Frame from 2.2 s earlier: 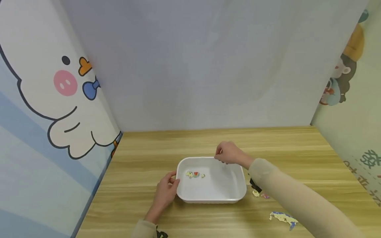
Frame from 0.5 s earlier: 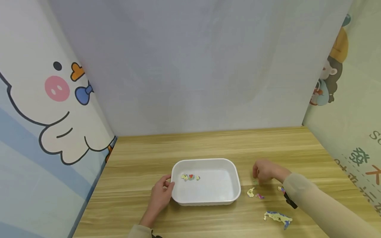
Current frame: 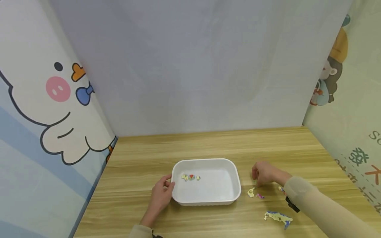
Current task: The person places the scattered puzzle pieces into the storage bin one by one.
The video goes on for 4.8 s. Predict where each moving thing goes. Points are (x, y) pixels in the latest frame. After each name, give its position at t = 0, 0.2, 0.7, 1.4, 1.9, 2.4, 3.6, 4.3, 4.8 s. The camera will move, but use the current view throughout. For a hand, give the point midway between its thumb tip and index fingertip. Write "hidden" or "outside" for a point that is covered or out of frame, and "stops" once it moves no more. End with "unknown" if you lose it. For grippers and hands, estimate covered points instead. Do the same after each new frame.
small green puzzle piece: (255, 182) (255, 182) (255, 183) (256, 180) (254, 176) (249, 168) (227, 164) (214, 169) (209, 172)
right hand: (250, 179) (250, 179) (250, 179) (250, 176) (248, 171) (243, 164) (223, 159) (211, 165) (206, 167)

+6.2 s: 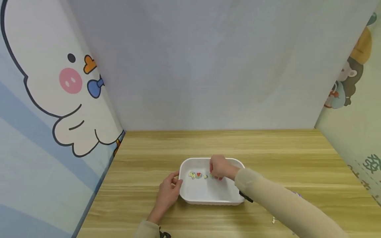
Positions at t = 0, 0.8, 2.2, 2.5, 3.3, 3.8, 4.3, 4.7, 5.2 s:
yellow puzzle piece: (260, 195) (260, 195) (260, 195) (260, 195) (260, 195) (259, 195) (260, 191) (262, 189) (263, 182)
right hand: (209, 171) (210, 169) (240, 160) (250, 171) (254, 190) (254, 191) (254, 187) (255, 182) (257, 177)

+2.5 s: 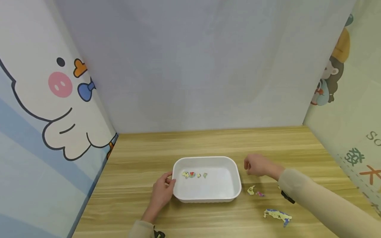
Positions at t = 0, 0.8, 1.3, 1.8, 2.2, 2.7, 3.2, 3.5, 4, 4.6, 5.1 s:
yellow puzzle piece: (251, 190) (251, 190) (250, 191) (251, 187) (252, 185) (253, 178) (251, 169) (248, 166) (244, 163) (231, 161) (223, 165)
right hand: (242, 168) (246, 187) (246, 187) (246, 183) (247, 179) (249, 174) (245, 164) (243, 162) (239, 159) (226, 157) (219, 161)

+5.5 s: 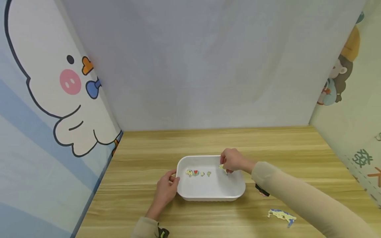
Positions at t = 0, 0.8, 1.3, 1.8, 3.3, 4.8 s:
yellow puzzle piece: (223, 168) (216, 172) stops
right hand: (219, 163) (213, 168) (215, 168) (213, 166) (244, 171) (255, 190)

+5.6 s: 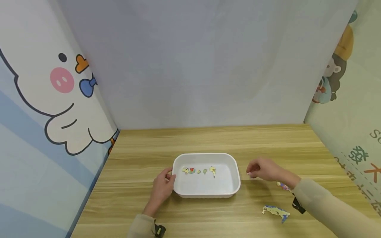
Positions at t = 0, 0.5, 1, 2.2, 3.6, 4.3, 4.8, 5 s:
small pink puzzle piece: (250, 174) (239, 165) (231, 164) (221, 168) (218, 169) (221, 170) stops
right hand: (243, 171) (233, 163) (225, 161) (214, 164) (214, 166) (224, 154) (242, 151) (248, 153)

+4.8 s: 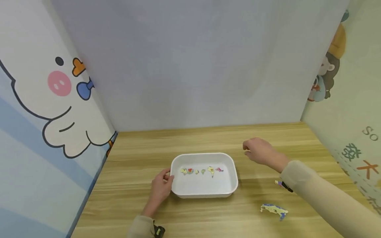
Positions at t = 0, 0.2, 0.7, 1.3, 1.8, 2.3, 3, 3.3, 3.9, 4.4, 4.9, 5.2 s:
purple and yellow puzzle piece: (279, 183) (279, 183) (279, 183) (279, 183) (278, 183) (279, 183) (277, 183) (276, 184) (263, 173) (253, 167) (242, 163) (233, 162)
right hand: (240, 150) (245, 152) (259, 159) (269, 176) (272, 181) (272, 182) (270, 181) (268, 178) (255, 168) (245, 162) (235, 158) (227, 158)

